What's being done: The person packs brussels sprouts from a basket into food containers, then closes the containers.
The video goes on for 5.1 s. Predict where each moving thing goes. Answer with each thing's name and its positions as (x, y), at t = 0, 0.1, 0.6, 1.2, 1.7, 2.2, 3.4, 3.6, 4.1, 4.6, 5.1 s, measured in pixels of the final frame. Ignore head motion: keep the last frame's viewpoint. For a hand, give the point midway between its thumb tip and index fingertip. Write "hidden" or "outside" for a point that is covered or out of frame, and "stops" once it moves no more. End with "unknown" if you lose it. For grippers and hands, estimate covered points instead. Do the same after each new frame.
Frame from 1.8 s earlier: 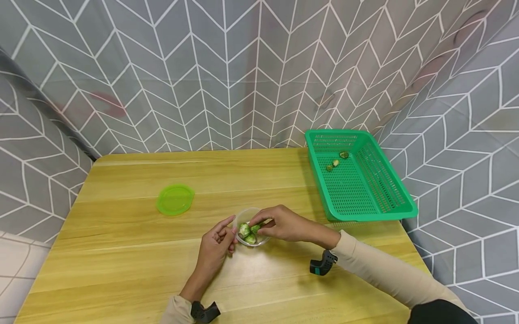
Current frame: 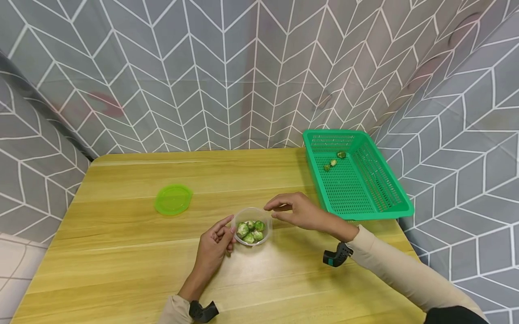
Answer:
right hand: (266, 214) (269, 211) (288, 193) (308, 174) (324, 162) (336, 156) (345, 151) (346, 152) (344, 153) stops

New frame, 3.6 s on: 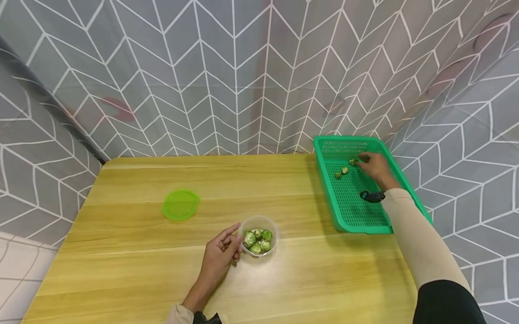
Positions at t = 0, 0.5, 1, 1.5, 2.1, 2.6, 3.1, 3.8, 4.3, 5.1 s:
small green brussels sprout: (354, 162) (353, 162) (351, 162) (351, 162) (351, 162) (350, 161) (350, 159) (342, 160) (325, 165) (298, 186)
right hand: (359, 159) (357, 160) (355, 161) (355, 162) (354, 163) (353, 161) (351, 159) (342, 160) (325, 165) (299, 187)

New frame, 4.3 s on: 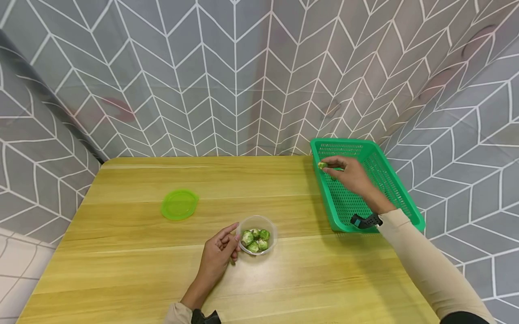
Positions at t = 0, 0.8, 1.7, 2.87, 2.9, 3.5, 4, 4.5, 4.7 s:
small green brussels sprout: (322, 166) (296, 185) (273, 204) (254, 224) (253, 224) (251, 228) (250, 228) (254, 225) (254, 225)
right hand: (321, 166) (296, 187) (272, 207) (252, 227) (252, 227) (249, 231) (247, 231) (256, 224) (263, 218)

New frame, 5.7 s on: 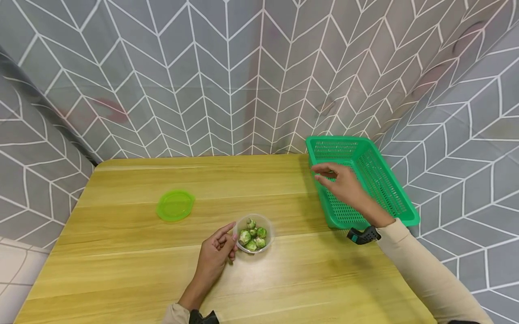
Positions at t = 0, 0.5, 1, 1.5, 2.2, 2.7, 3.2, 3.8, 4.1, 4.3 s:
right hand: (313, 174) (333, 164) (339, 164) (337, 166) (336, 170) (335, 169) (336, 169) (338, 163) stops

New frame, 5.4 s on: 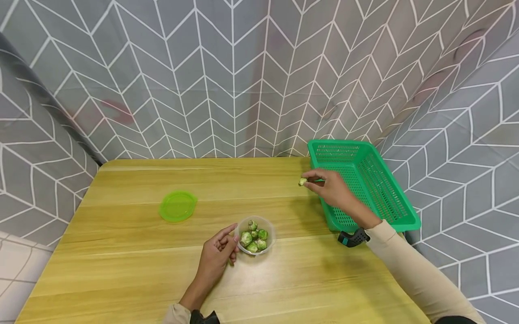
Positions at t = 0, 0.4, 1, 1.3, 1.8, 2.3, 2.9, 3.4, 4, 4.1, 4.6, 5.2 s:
small pale brussels sprout: (302, 182) (291, 194) (272, 212) (266, 221) (256, 234) (254, 240) (253, 243) (252, 244) (252, 246) (252, 246) hidden hidden
right hand: (302, 182) (289, 195) (270, 215) (263, 223) (253, 236) (250, 243) (248, 246) (248, 246) (249, 246) (249, 246) (259, 235) (279, 212)

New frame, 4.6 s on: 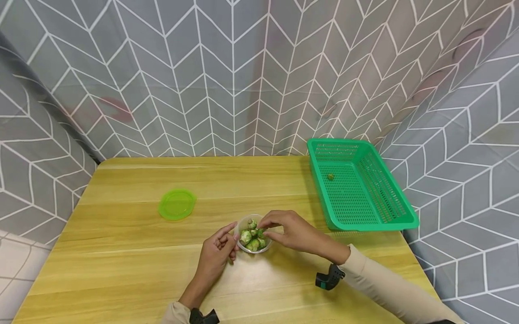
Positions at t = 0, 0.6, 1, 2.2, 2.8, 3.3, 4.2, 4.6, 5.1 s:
right hand: (259, 234) (278, 212) (296, 193) (329, 169) (333, 171) stops

